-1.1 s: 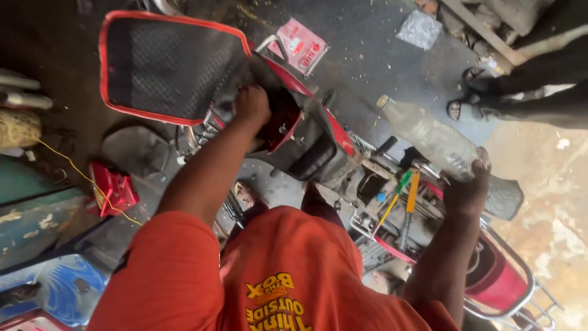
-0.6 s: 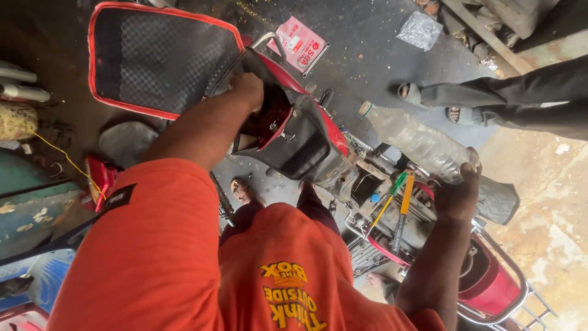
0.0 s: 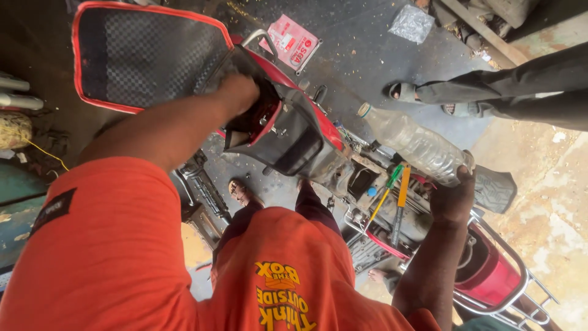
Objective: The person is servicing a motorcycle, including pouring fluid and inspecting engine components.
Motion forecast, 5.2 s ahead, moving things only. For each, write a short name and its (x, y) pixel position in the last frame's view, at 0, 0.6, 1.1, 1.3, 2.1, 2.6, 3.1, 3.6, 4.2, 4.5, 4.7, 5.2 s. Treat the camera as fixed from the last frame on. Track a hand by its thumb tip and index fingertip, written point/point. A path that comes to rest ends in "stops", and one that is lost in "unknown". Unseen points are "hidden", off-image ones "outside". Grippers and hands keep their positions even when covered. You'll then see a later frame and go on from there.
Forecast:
clear plastic bottle: (418, 144) (447, 161) (420, 197) (355, 181) (339, 175) (326, 187) (225, 197) (56, 132) hidden hidden hidden hidden
blue bottle cap: (372, 191) (372, 191) (372, 191) (372, 191) (373, 177) (361, 183) (233, 172) (34, 155) hidden hidden hidden hidden
green-handled screwdriver: (385, 193) (385, 193) (385, 193) (385, 193) (385, 193) (385, 193) (385, 193) (385, 193) (385, 193) (385, 193) (385, 193) (437, 156)
orange and black hand tool: (401, 200) (401, 200) (401, 200) (401, 200) (401, 200) (401, 200) (401, 200) (401, 200) (401, 200) (401, 200) (449, 176) (436, 169)
round fuel tank cap: (243, 94) (233, 52) (264, 53) (280, 53) (280, 53) (280, 53) (280, 53) (280, 53) (280, 53) (280, 53) (280, 53) hidden
left hand: (246, 101)/(243, 94) (236, 67)/(236, 57) (355, 96)/(345, 88) (373, 209)/(373, 161) (327, 191)/(336, 154) (307, 213)/(316, 162) (234, 217)/(206, 204) (46, 156)/(79, 161) (134, 190)/(142, 188) (148, 191)/(151, 189) (210, 206)/(205, 201) (377, 186)/(368, 172)
right hand: (463, 167)/(461, 149) (475, 208)/(471, 195) (435, 243)/(422, 222) (379, 209)/(359, 189) (379, 189)/(387, 171) (363, 197)/(365, 175) (257, 202)/(258, 184) (227, 202)/(232, 195) (289, 210)/(295, 201) (391, 204)/(405, 201) (396, 178)/(428, 178) (397, 171)/(407, 173)

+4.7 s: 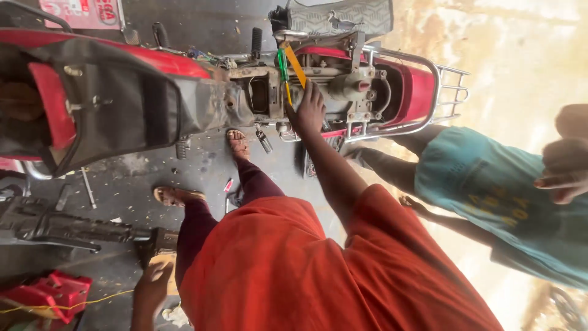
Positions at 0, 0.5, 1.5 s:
green-handled screwdriver: (285, 78) (275, 73) (231, 180)
orange and black hand tool: (301, 77) (291, 79) (221, 157)
left hand: (169, 264)/(164, 262) (273, 128)/(259, 120) (215, 213)/(212, 209)
right hand: (285, 103)/(307, 79) (283, 95)/(293, 88) (246, 132)/(238, 137)

